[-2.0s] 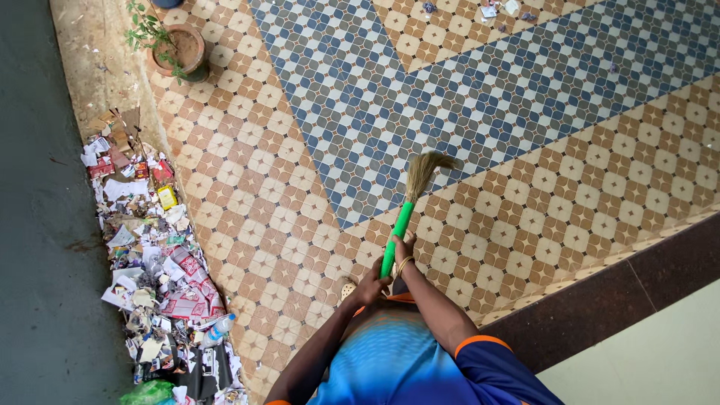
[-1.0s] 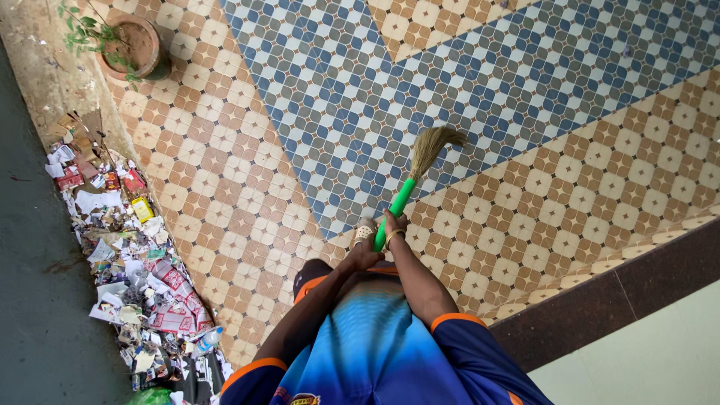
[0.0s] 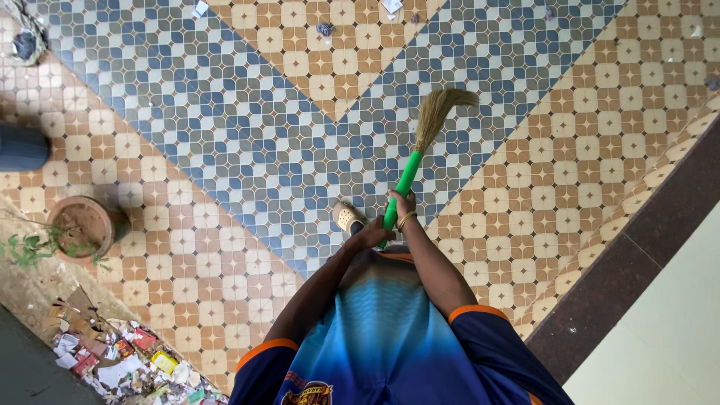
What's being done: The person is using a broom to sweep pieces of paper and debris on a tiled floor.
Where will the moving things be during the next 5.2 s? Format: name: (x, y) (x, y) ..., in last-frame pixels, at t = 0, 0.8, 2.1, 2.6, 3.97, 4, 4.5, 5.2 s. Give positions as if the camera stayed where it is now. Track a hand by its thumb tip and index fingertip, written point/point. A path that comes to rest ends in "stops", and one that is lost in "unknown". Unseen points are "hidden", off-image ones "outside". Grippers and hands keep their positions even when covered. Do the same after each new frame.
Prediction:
grass broom with green handle: (416, 158) (381, 29) outside outside outside outside outside outside
dark purple lint clump: (325, 28) (325, 28) outside outside stops
printed white paper scrap: (391, 4) (391, 4) (391, 4) (391, 4) (391, 4) (391, 4) outside outside
left hand: (395, 235)/(388, 224) (364, 75)/(360, 72) outside outside outside outside outside outside
right hand: (387, 185)/(395, 183) (351, 46)/(367, 49) outside outside outside outside outside outside

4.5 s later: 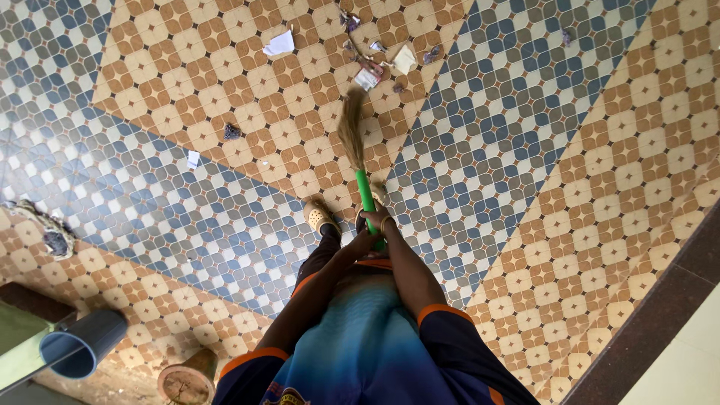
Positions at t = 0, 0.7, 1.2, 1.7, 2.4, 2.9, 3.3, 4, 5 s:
grass broom with green handle: (360, 172) (418, 155) (380, 140) (352, 101) (400, 102) (377, 81) (441, 62) (382, 78) (439, 72)
printed white paper scrap: (366, 79) (358, 65) (358, 65) (312, 24) outside outside outside outside (309, 21)
cream paper scrap: (404, 60) (404, 60) (404, 60) (404, 60) (404, 60) outside outside outside (345, 22)
tangle of twigs and pink scraps: (366, 61) (366, 61) (366, 61) outside outside stops
purple crumpled scrap: (431, 54) (431, 54) (431, 54) (431, 54) outside outside stops
left hand: (391, 236)/(397, 233) (399, 246)/(408, 228) (382, 218)/(395, 204) (382, 184)/(377, 177) (407, 175)/(417, 169) (415, 161)/(396, 149) (430, 163)/(438, 153) (420, 164)/(432, 140) (445, 138)/(454, 130)
right hand: (357, 213)/(361, 200) (390, 192)/(410, 181) (364, 178)/(375, 165) (348, 152)/(361, 130) (384, 142)/(396, 125) (379, 134)/(390, 111) (413, 116)/(436, 101) (388, 128)/(395, 109) (418, 108)/(429, 100)

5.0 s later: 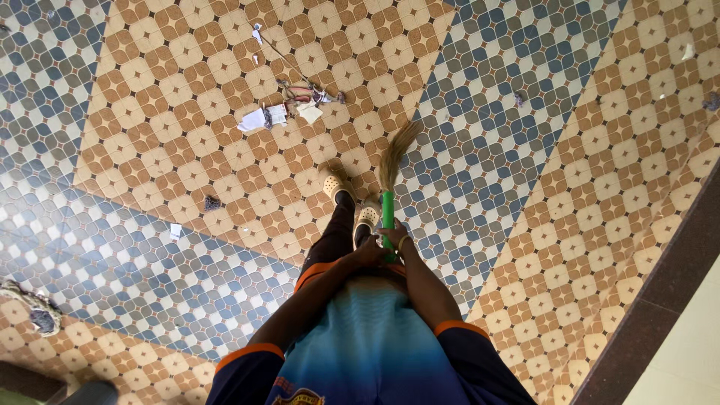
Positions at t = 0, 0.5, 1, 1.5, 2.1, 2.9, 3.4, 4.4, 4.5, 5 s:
grass broom with green handle: (388, 194) (335, 156) (403, 132) (452, 146) (377, 119) (401, 140) (394, 118) (433, 98) (438, 87) (544, 68)
purple crumpled scrap: (340, 98) (317, 79) (310, 70) stops
left hand: (396, 258)/(403, 250) (364, 211)/(355, 199) (400, 209)/(399, 195) (429, 208)/(434, 201) (417, 194)/(417, 185) (425, 194)/(409, 183) (433, 192)/(417, 178) (467, 156)/(455, 140) (464, 155)/(457, 134) (510, 146)/(507, 124)
right hand: (373, 224)/(384, 210) (336, 198)/(346, 176) (382, 177)/(400, 164) (418, 175)/(435, 171) (386, 176)/(397, 150) (389, 178)/(398, 169) (391, 167)/(405, 152) (427, 135)/(435, 128) (429, 124)/(440, 115) (500, 105)/(520, 109)

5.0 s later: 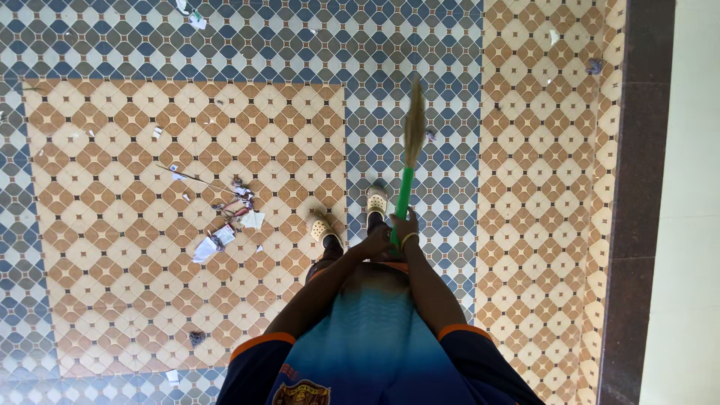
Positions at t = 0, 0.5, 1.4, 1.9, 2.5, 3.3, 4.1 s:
grass broom with green handle: (408, 169) (426, 158) (406, 129) (372, 148) (313, 132) (297, 138) (314, 66)
small purple lint ball: (430, 135) (430, 135) (430, 135) (430, 135) (218, 129) (230, 168) (230, 168)
left hand: (406, 246)/(400, 223) (444, 209)/(434, 203) (429, 209)/(432, 196) (412, 192)/(400, 193) (374, 181)/(357, 182) (348, 161)/(339, 166) (352, 112)/(347, 112)
right hand: (387, 211)/(407, 201) (422, 190)/(426, 182) (401, 174)/(413, 155) (377, 184)/(375, 171) (342, 177)/(342, 150) (321, 171)/(320, 155) (321, 104)/(327, 98)

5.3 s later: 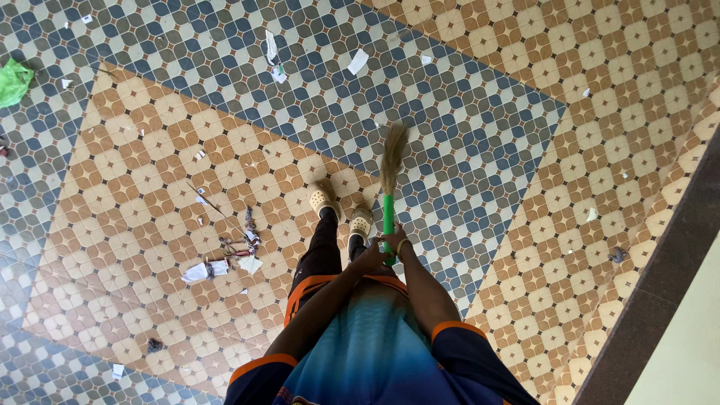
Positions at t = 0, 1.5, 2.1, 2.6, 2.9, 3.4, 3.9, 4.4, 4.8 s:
grass broom with green handle: (388, 197) (323, 134) (369, 92) (403, 87) (376, 73) (424, 44) (422, 49) (393, 14) (452, 13)
rectangular white paper piece: (358, 61) (358, 61) (358, 61) (358, 61) outside (303, 43) stops
small white paper scrap: (426, 60) (426, 60) (426, 60) (426, 60) (426, 60) (426, 60) outside outside outside
left hand: (401, 254)/(387, 231) (358, 179)/(347, 170) (389, 175)/(394, 167) (410, 151)/(421, 131) (412, 134)/(421, 117) (429, 124)/(410, 119) (425, 95)/(416, 100) (417, 81)/(416, 89) (427, 77)/(421, 77)
right hand: (375, 235)/(390, 216) (328, 174)/(333, 158) (362, 145)/(379, 125) (385, 119)/(392, 117) (376, 113)/(380, 102) (406, 90)/(425, 76) (401, 80)/(413, 75) (395, 65)/(404, 53) (418, 49)/(435, 50)

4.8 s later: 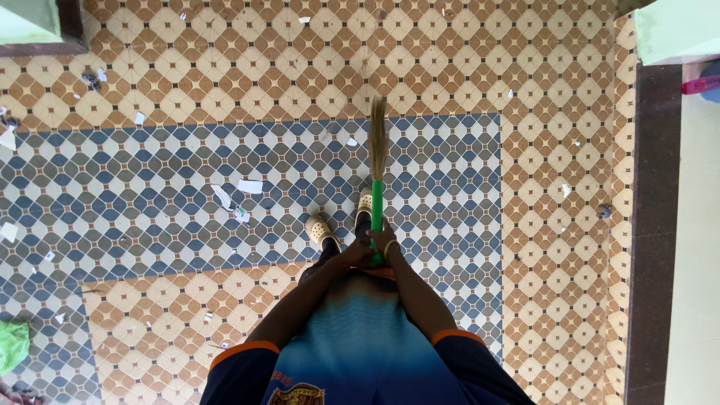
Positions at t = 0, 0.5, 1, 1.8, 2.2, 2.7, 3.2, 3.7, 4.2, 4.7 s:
grass broom with green handle: (377, 182) (363, 197) (370, 171) (360, 190) (376, 156) (387, 161) (344, 151) (351, 123) (330, 159) (340, 123)
small white paper scrap: (352, 142) (320, 139) (273, 157) stops
left hand: (383, 253)/(377, 242) (389, 241)/(381, 232) (402, 239)/(397, 227) (407, 235)/(408, 221) (412, 226)/(413, 218) (413, 207)/(414, 201) (381, 191)/(375, 189) (366, 187)/(367, 179) (363, 181)/(360, 175) (372, 177)/(370, 172)
right hand: (364, 230)/(377, 214) (363, 237)/(372, 219) (377, 221)/(386, 200) (376, 227)/(371, 207) (386, 209)/(391, 186) (384, 203)/(392, 183) (354, 191)/(356, 174) (345, 174)/(359, 154) (345, 182)/(344, 175) (355, 167)/(359, 147)

